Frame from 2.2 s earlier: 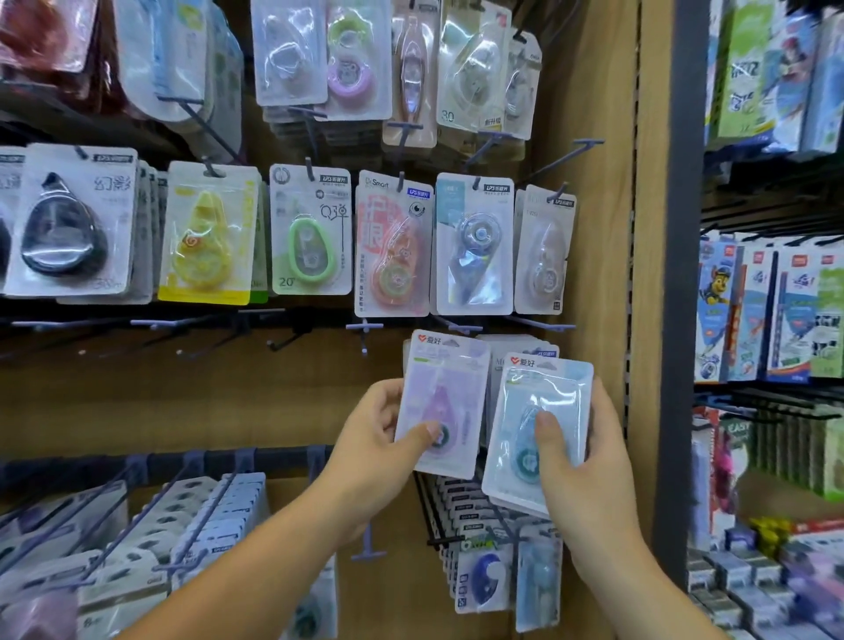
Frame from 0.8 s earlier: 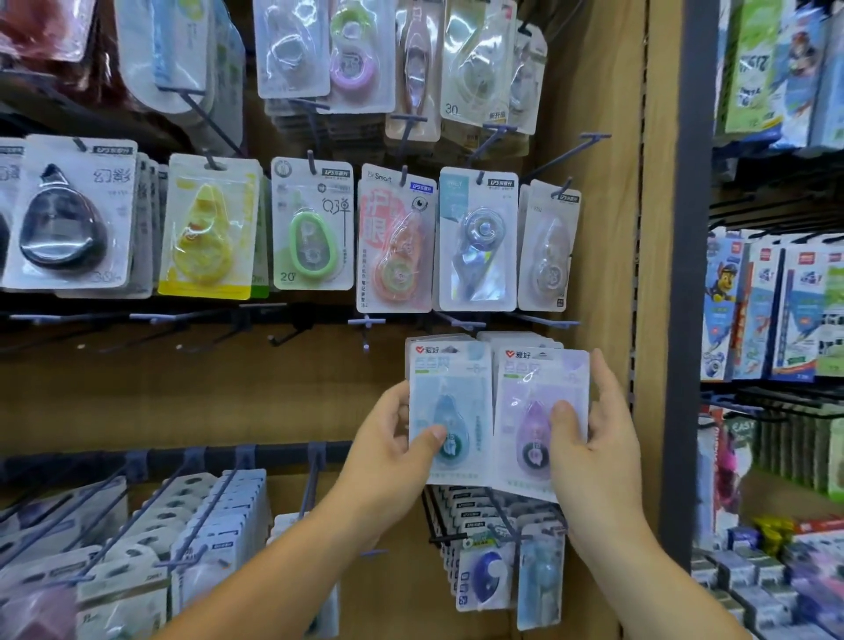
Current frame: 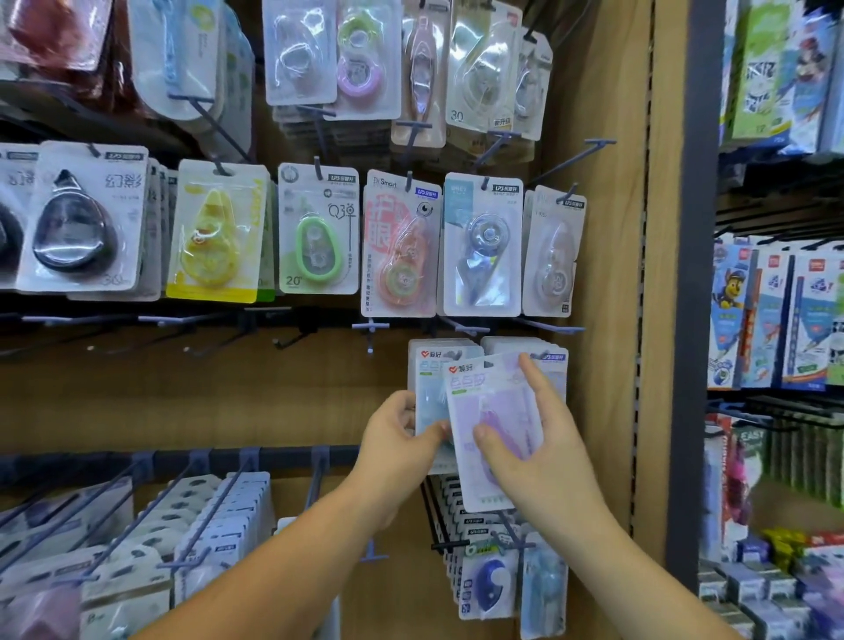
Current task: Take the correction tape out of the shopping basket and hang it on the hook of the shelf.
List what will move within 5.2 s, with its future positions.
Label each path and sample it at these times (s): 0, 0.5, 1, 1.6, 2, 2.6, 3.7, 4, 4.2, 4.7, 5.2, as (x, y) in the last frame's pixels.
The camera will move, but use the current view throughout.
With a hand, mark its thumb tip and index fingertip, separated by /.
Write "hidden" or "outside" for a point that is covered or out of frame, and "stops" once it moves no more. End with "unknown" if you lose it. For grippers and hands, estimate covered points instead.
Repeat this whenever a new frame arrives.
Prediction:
light blue correction tape pack: (433, 400) (413, 397) hidden hidden hidden hidden hidden hidden hidden hidden hidden
purple correction tape pack: (496, 430) (457, 415) (449, 403) (440, 393) (443, 392) (434, 401) stops
left hand: (451, 416)/(441, 398) (429, 414)/(430, 391) (435, 422)/(416, 408) (413, 403)/(410, 405) (416, 401)/(406, 402) (428, 497)/(418, 476) outside unknown
right hand: (482, 423)/(520, 352) (450, 411)/(492, 346) (445, 397)/(471, 346) (503, 407)/(514, 357) (496, 414)/(520, 373) (474, 493)/(485, 481) outside outside outside outside outside

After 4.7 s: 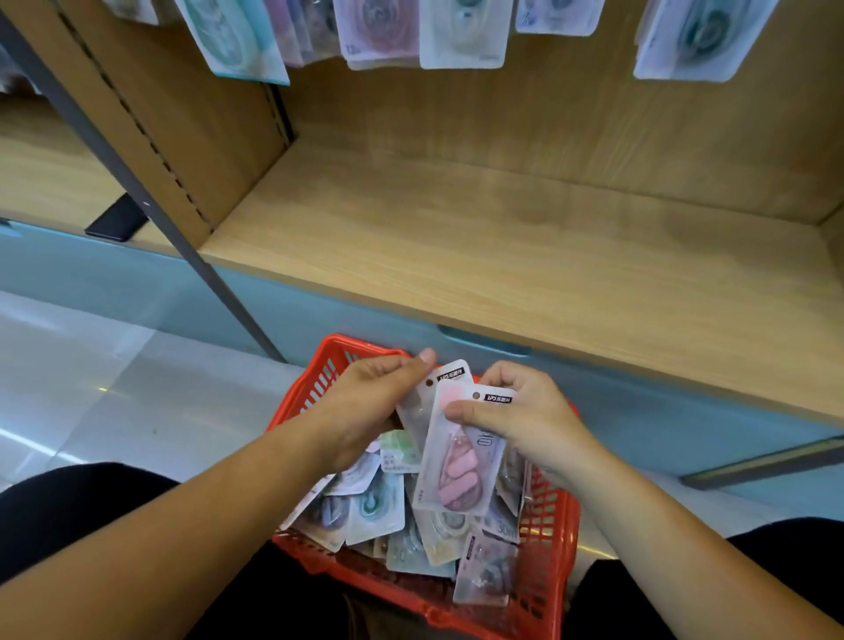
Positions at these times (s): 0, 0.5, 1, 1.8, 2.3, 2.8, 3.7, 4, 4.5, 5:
pink correction tape pack: (463, 449) (465, 379) (514, 408) (553, 472) (548, 447) (585, 390) hidden hidden hidden hidden
grey correction tape pack: (425, 402) (485, 437) (544, 471) (578, 550) (512, 471) (537, 414) hidden hidden hidden hidden
teal correction tape pack: hidden hidden (489, 553) (494, 558) (496, 479) (522, 414) hidden hidden hidden hidden
left hand: (436, 355)/(440, 383) (468, 371)/(472, 370) (487, 457)/(488, 476) (459, 531)/(456, 545) (479, 427)/(482, 442) (525, 394)/(536, 405) outside unknown
right hand: (444, 413)/(480, 403) (469, 365)/(483, 335) (506, 422)/(514, 371) (542, 480)/(545, 425) (548, 457)/(542, 409) (584, 389)/(579, 360) unknown

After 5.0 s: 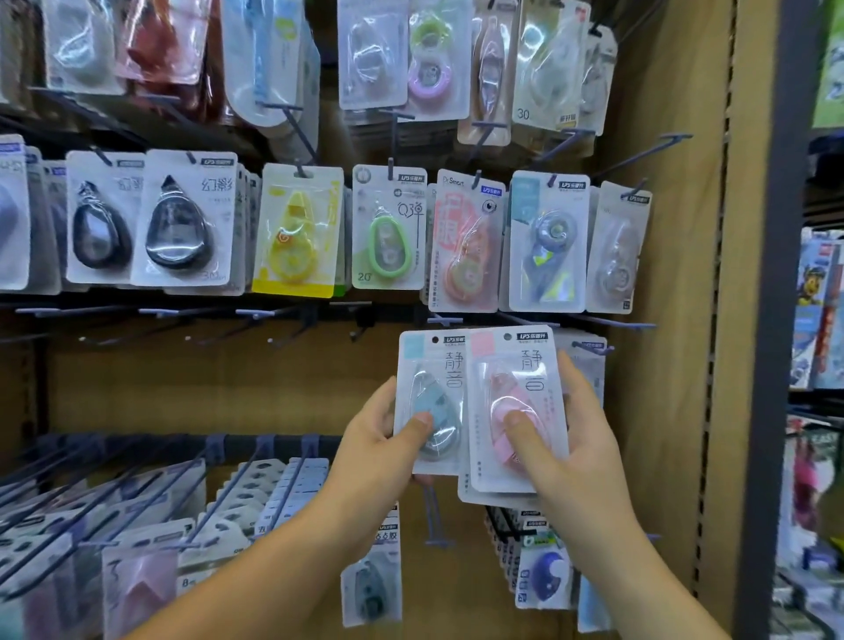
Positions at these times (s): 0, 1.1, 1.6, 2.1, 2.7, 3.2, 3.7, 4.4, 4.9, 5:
pink correction tape pack: (517, 408) (508, 407) (498, 408) (503, 409) (432, 404) (434, 410) (419, 386) hidden hidden hidden
grey correction tape pack: (485, 495) (431, 406) (431, 404) (433, 406) hidden hidden hidden hidden hidden hidden
teal correction tape pack: (431, 401) (404, 332) hidden hidden hidden hidden hidden hidden hidden hidden
left hand: (428, 411)/(440, 376) (403, 399)/(427, 409) (408, 391)/(430, 410) (412, 383)/(419, 418) (421, 383)/(408, 364) (423, 382)/(415, 372) (417, 408)/(398, 355) outside outside outside
right hand: (509, 411)/(537, 349) (511, 407)/(535, 363) (504, 414)/(527, 363) (510, 416)/(532, 363) (442, 403)/(478, 352) (440, 400)/(473, 357) (445, 419)/(461, 378) outside outside outside

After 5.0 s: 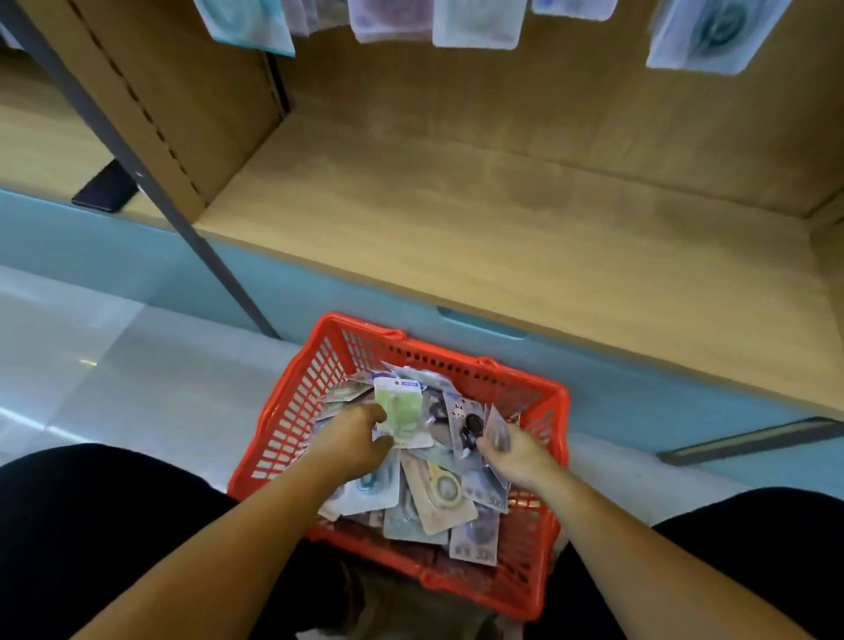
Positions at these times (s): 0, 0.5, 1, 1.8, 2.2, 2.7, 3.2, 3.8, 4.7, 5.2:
green correction tape pack: (400, 410) (393, 392) (403, 402) (424, 423) (431, 415) (434, 426) (490, 375) outside hidden hidden
black rabbit correction tape pack: (467, 429) (467, 429) (467, 429) (487, 422) (505, 415) (509, 418) (543, 370) outside hidden hidden
black rabbit correction tape pack: hidden hidden hidden (500, 482) (510, 474) (527, 472) (591, 401) outside hidden hidden
left hand: (389, 437)/(384, 420) (458, 413)/(433, 414) (462, 425)/(438, 407) (450, 458)/(458, 473) (417, 407)/(397, 424) (435, 453)/(399, 418) (508, 424)/(474, 384) outside unknown
right hand: (473, 440)/(492, 434) (487, 422)/(479, 412) (512, 434)/(498, 414) (492, 406)/(504, 386) (506, 406)/(510, 369) (514, 408)/(520, 373) (529, 360)/(547, 310) outside unknown

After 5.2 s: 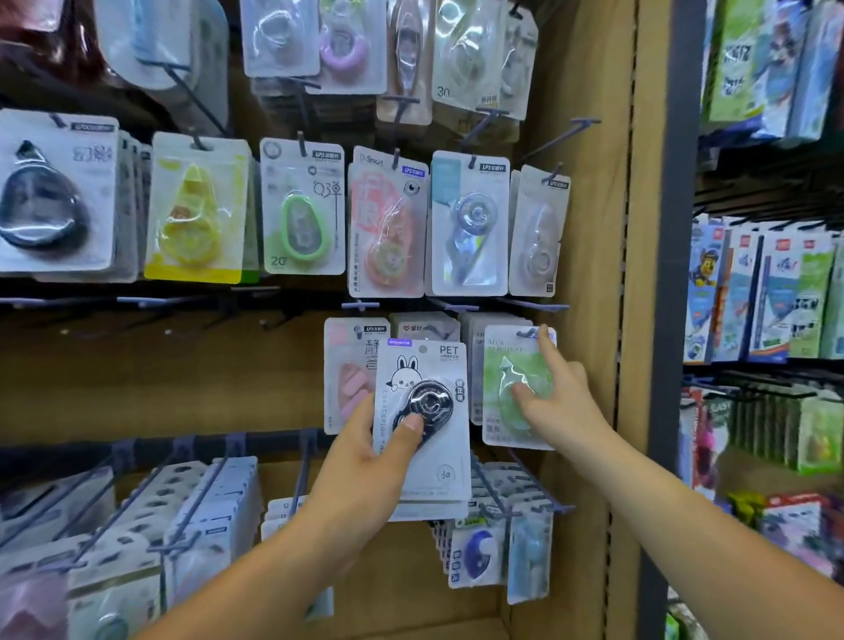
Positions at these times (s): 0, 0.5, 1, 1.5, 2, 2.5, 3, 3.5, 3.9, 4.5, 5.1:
green correction tape pack: (518, 387) (502, 371) stops
black rabbit correction tape pack: (422, 418) (411, 434) (400, 445) (286, 411) (265, 410) (281, 408) (219, 389) (247, 383) (240, 385) hidden hidden
black rabbit correction tape pack: (429, 511) (363, 403) (309, 432) (241, 402) (257, 385) (259, 388) hidden hidden hidden hidden hidden
left hand: (417, 408)/(418, 379) (410, 439)/(393, 406) (289, 419)/(298, 401) (230, 393)/(217, 327) (240, 382)/(234, 322) (256, 374)/(242, 326) (239, 383)/(226, 321) (267, 390)/(247, 333) (258, 416)/(238, 352) outside outside
right hand: (512, 380)/(540, 323) (435, 396)/(438, 395) (415, 421)/(421, 389) (316, 384)/(384, 311) (302, 385)/(369, 304) (312, 378)/(373, 297) (265, 365)/(327, 303) (306, 398)/(320, 387) (288, 436)/(315, 399) outside outside

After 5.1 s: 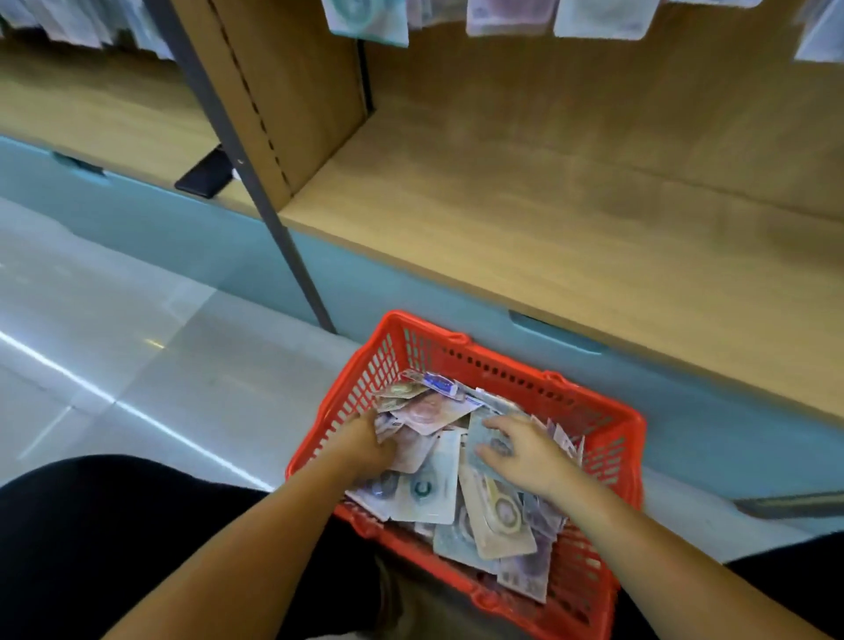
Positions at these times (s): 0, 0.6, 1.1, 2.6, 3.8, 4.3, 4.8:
light blue correction tape pack: (426, 480) (426, 480) (426, 480) (571, 377) hidden hidden hidden
bunch of green and white Milk correction tape packs: (410, 449) (410, 449) (436, 440) (759, 334) hidden hidden hidden
left hand: (399, 439)/(384, 418) (435, 462)/(404, 434) (420, 452)/(411, 450) (555, 320)/(584, 307) unknown
right hand: (472, 452)/(482, 429) (436, 437)/(452, 439) (441, 450)/(455, 410) (642, 369)/(651, 295) unknown

